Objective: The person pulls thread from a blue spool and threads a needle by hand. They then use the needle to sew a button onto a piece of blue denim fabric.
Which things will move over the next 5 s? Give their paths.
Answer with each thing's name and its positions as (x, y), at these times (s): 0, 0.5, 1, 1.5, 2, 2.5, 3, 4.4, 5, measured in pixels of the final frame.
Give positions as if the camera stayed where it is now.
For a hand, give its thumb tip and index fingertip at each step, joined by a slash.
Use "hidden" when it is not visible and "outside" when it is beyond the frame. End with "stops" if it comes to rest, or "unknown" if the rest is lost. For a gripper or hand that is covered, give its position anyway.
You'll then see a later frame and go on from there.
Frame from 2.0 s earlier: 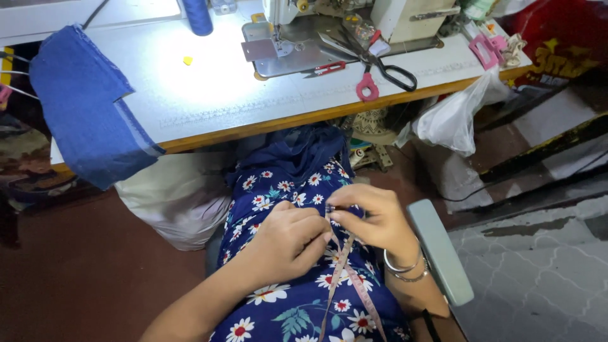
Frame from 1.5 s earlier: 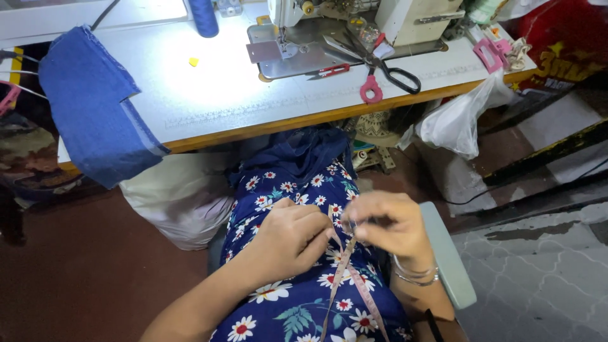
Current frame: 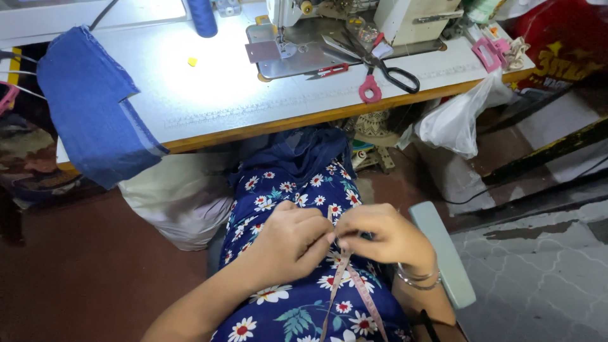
small metal bobbin: (337, 241) (337, 227) (341, 256) (348, 242) (335, 208) (337, 210) (344, 226) (353, 208) (352, 205)
left hand: (331, 234)/(326, 240) (333, 236)/(323, 246) (324, 224)/(321, 231) (324, 233)/(322, 239) (331, 239)/(327, 245) (331, 232)/(323, 240) (328, 229)/(323, 235) (314, 221)/(323, 213) (307, 225)/(307, 205)
right hand: (339, 242)/(336, 240) (335, 234)/(338, 236) (341, 256)/(343, 256) (353, 242)/(348, 234) (337, 210)/(336, 203) (340, 212)/(338, 206) (349, 228)/(345, 220) (354, 214)/(355, 207) (352, 212)/(356, 203)

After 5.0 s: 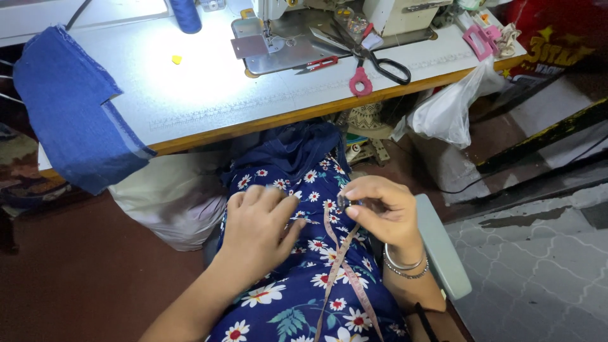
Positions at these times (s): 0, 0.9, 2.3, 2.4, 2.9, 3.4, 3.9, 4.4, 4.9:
small metal bobbin: (343, 201) (329, 208) (327, 235) (322, 211) (330, 209) (335, 227) (328, 222) (328, 197) (323, 200)
left hand: (298, 222)/(297, 202) (323, 219)/(329, 219) (320, 226)/(318, 229) (323, 233)/(320, 237) (321, 234)/(317, 239) (322, 233)/(318, 236) (316, 222)/(308, 231) (315, 229)/(313, 233) (316, 227)/(312, 231)
right hand: (343, 208)/(347, 199) (328, 212)/(331, 203) (326, 237)/(325, 239) (328, 212)/(328, 212) (332, 212)/(329, 203) (337, 229)/(332, 224) (331, 227)/(327, 218) (329, 204)/(328, 195) (325, 206)/(326, 201)

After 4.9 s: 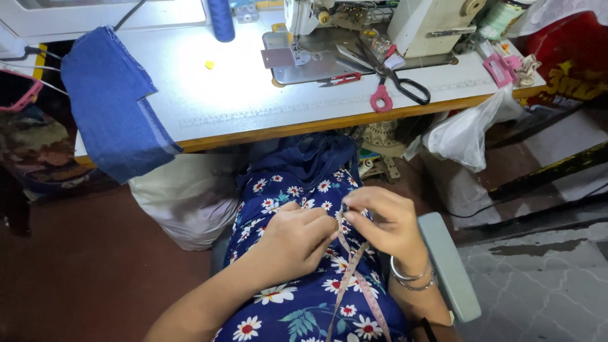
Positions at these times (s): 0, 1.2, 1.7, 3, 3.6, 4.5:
small metal bobbin: (344, 208) (342, 211) (334, 194) (301, 113) (272, 86) (241, 56)
left hand: (334, 234)/(330, 237) (318, 204)/(318, 206) (315, 194)/(318, 197) (289, 125)/(290, 129) (259, 76)/(261, 83) (229, 48)/(236, 54)
right hand: (345, 213)/(346, 209) (339, 216)/(337, 205) (335, 198)/(335, 189) (302, 117)/(303, 112) (274, 90)/(272, 84) (242, 58)/(240, 52)

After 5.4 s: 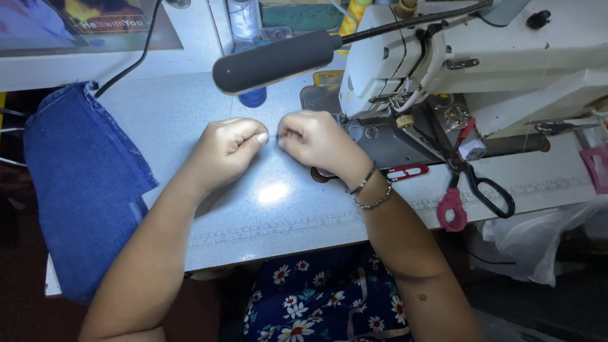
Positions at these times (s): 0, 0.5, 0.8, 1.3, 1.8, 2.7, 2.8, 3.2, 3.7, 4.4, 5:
small metal bobbin: (278, 140) (274, 142) (270, 153) (274, 145) (272, 124) (252, 115) (248, 116) hidden hidden hidden (260, 157)
left hand: (262, 133)/(272, 141) (264, 139)/(270, 145) (260, 135)/(265, 143) (260, 132)/(262, 137) (265, 137)/(265, 134) (255, 118)/(252, 104) (250, 121)/(248, 105) (260, 156)/(269, 149) (279, 137)/(269, 95) (301, 155)/(283, 106) (240, 98)/(225, 69)
right hand: (283, 140)/(278, 136) (278, 141)/(275, 135) (273, 154)/(269, 147) (274, 146)/(271, 135) (276, 129)/(274, 115) (281, 116)/(276, 103) (287, 101)/(274, 95) (318, 81)/(277, 84) (338, 80)/(269, 84) (342, 92)/(264, 105) (290, 104)/(289, 107)

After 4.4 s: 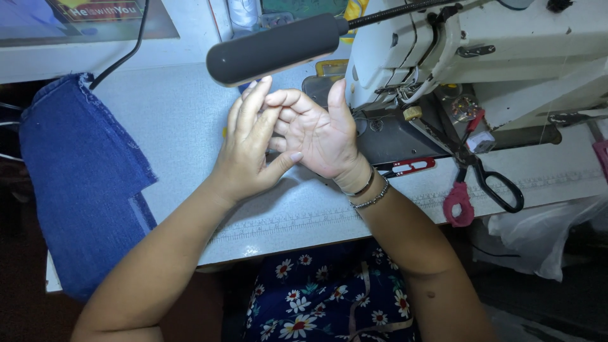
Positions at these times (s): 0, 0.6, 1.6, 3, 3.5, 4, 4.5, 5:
blue thread spool: (244, 88) (244, 88) (240, 83) (223, 94) (215, 81) (203, 78) (213, 94) (223, 112)
left hand: (303, 150)/(284, 99) (240, 91)/(224, 60) (248, 101)/(242, 108) (253, 115)/(232, 71) (234, 106)/(211, 66) (231, 100)/(199, 60) (217, 95)/(205, 67) (244, 109)/(222, 77)
right hand: (346, 84)/(265, 98) (292, 97)/(291, 100) (240, 72)/(249, 28) (246, 74)/(245, 55) (282, 62)/(268, 52) (370, 149)/(347, 161) (418, 176)/(414, 166) (270, 135)/(270, 113)

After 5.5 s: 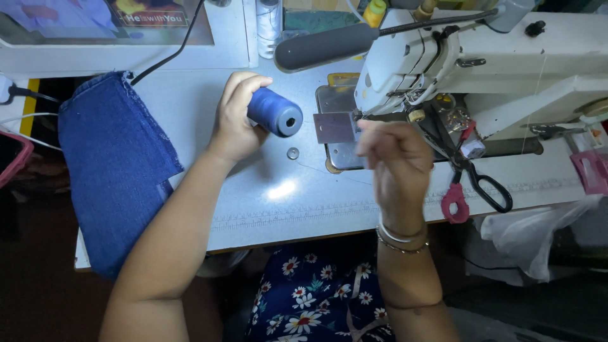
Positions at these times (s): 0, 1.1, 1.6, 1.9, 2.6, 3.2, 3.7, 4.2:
blue thread spool: (275, 111) (241, 84) (207, 76) (220, 79) (238, 84) (277, 118) stops
left hand: (268, 116)/(270, 81) (262, 94)/(250, 73) (217, 68)/(209, 62) (224, 67)/(209, 53) (253, 82)/(224, 50) (289, 157)/(290, 117) (286, 126)/(282, 105) (274, 121)/(282, 101)
right hand: (384, 134)/(371, 131) (506, 199)/(493, 202) (567, 221)/(557, 219) (550, 205)/(541, 207) (261, 131)/(264, 136) (408, 91)/(403, 95) outside (374, 170)/(380, 142)

